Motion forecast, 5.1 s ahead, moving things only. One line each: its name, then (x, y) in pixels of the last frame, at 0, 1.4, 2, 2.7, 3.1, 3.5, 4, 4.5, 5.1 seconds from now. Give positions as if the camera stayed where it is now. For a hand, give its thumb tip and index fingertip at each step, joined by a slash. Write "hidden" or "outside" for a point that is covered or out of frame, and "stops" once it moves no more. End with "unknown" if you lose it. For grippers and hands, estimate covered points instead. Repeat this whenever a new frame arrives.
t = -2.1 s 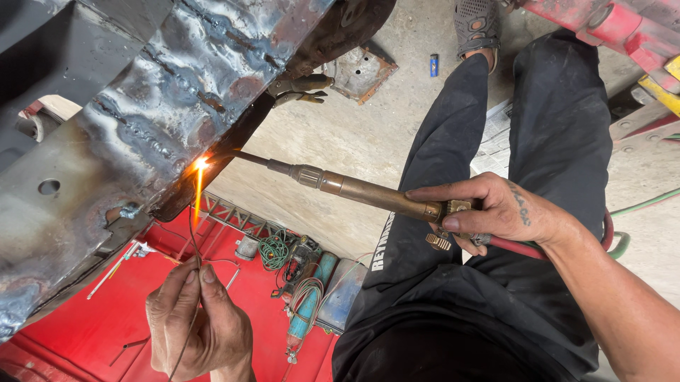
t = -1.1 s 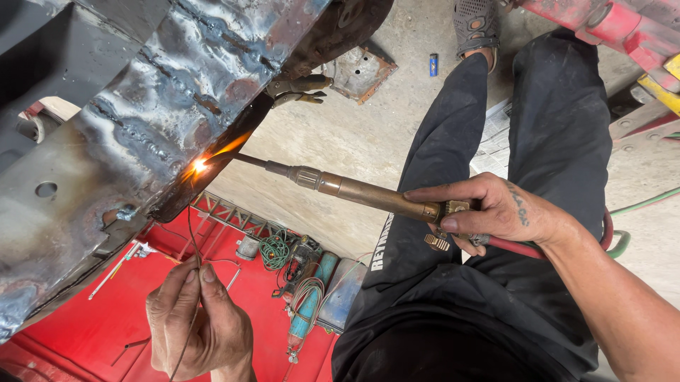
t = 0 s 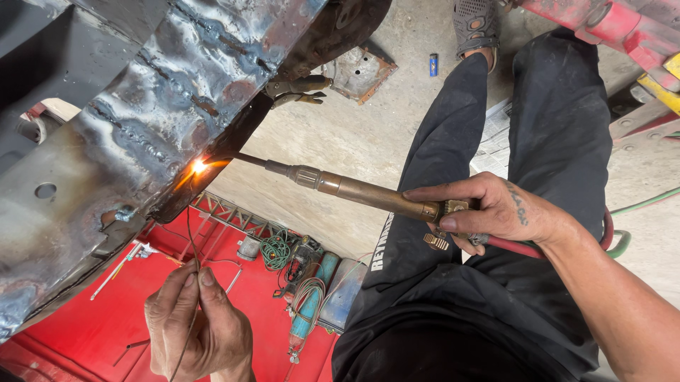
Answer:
thin metal filler rod: (199, 273) (200, 272) (200, 269) (200, 267) (199, 267) (199, 265) (199, 265) (234, 271) (229, 297)
left hand: (200, 265)/(191, 271) (200, 264)/(191, 270) (202, 262)/(191, 267) (201, 258)/(189, 264) (200, 260)/(190, 265) (199, 258)/(190, 263) (199, 258)/(190, 263) (235, 297)/(222, 296) (196, 360)/(186, 343)

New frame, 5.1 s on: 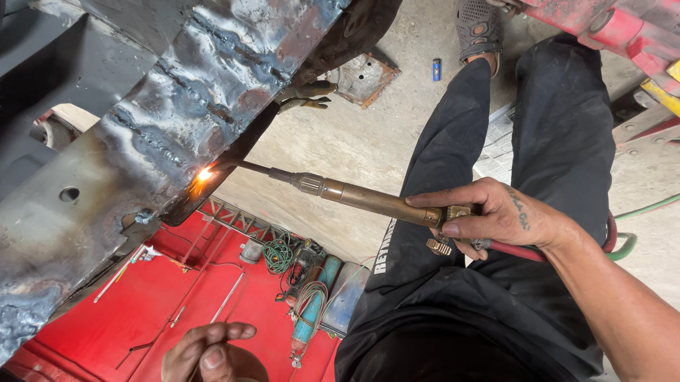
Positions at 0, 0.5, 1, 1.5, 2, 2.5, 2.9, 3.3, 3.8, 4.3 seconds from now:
thin metal filler rod: (236, 299) (243, 294) (216, 305) (185, 317) (192, 294) (195, 291) (202, 289) (204, 286) stops
left hand: (203, 361)/(194, 345) outside/(167, 371) outside outside (150, 373)/(138, 360) (167, 347)/(154, 344) (178, 332)/(173, 328) (196, 325)/(184, 325) (201, 313)/(193, 315) (200, 312)/(191, 312)

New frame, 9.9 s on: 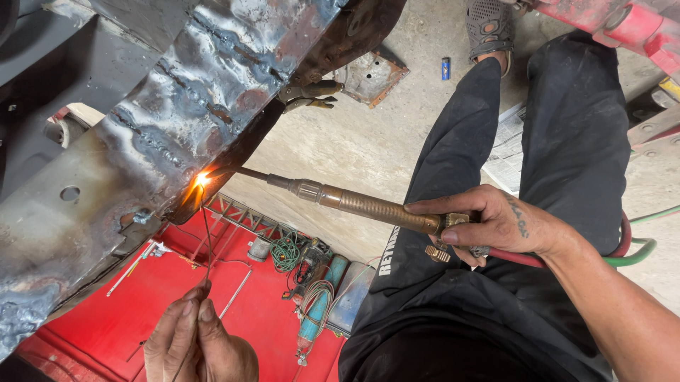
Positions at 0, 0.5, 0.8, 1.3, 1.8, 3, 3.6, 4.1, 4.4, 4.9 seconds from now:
thin metal filler rod: (207, 279) (209, 277) (208, 276) (207, 276) (216, 289) stops
left hand: (200, 307)/(186, 307) (203, 303)/(193, 302) (202, 301)/(196, 300) (201, 302)/(194, 303) (219, 318)/(211, 317) (221, 302)/(212, 299) stops

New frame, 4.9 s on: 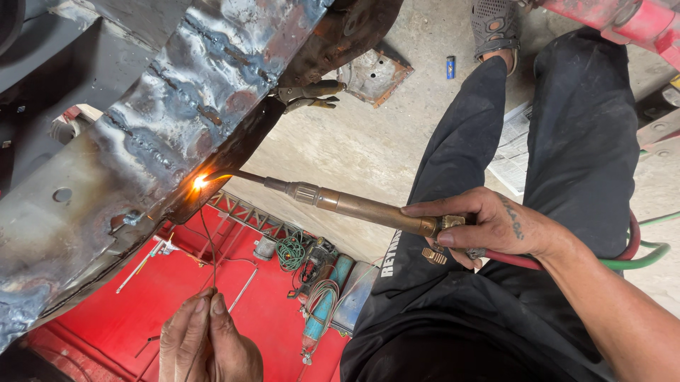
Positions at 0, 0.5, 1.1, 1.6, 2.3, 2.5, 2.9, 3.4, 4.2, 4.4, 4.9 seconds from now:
left hand: (215, 300)/(206, 299) (213, 296)/(207, 294) (213, 297)/(204, 296) (211, 294)/(203, 294) (211, 297)/(202, 296) (210, 295)/(202, 294) (211, 295)/(200, 293) (210, 297)/(202, 296) (207, 294)/(200, 293) (206, 295)/(200, 295) (204, 290)/(199, 289)

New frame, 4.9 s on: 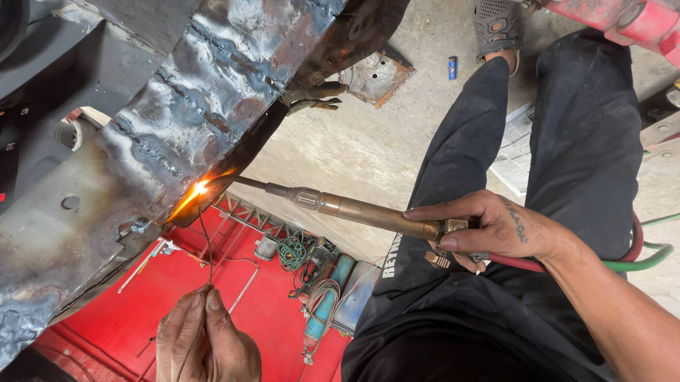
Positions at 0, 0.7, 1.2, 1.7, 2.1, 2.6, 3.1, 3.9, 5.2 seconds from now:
brass gas welding torch: (356, 210) (355, 210) (355, 210) (355, 210) (356, 210) (355, 210) (355, 211) (355, 211) (360, 227)
thin metal filler rod: (210, 283) (209, 284) (210, 282) (210, 283) (211, 280) (210, 283) (210, 280) (210, 280) (188, 315)
left hand: (208, 294)/(203, 293) (207, 294)/(201, 294) (208, 292)/(204, 291) (207, 293)/(203, 293) (210, 290)/(205, 289) (208, 293)/(205, 293) (209, 290)/(206, 289) (208, 292)/(205, 293) (194, 333)/(192, 328)
right hand: (443, 245)/(410, 216) (443, 244)/(410, 215) (442, 244)/(410, 215) (443, 244)/(410, 215) (443, 243)/(409, 217) (443, 244)/(409, 218) (443, 245)/(409, 218) (441, 246)/(408, 218) (460, 266)/(422, 234)

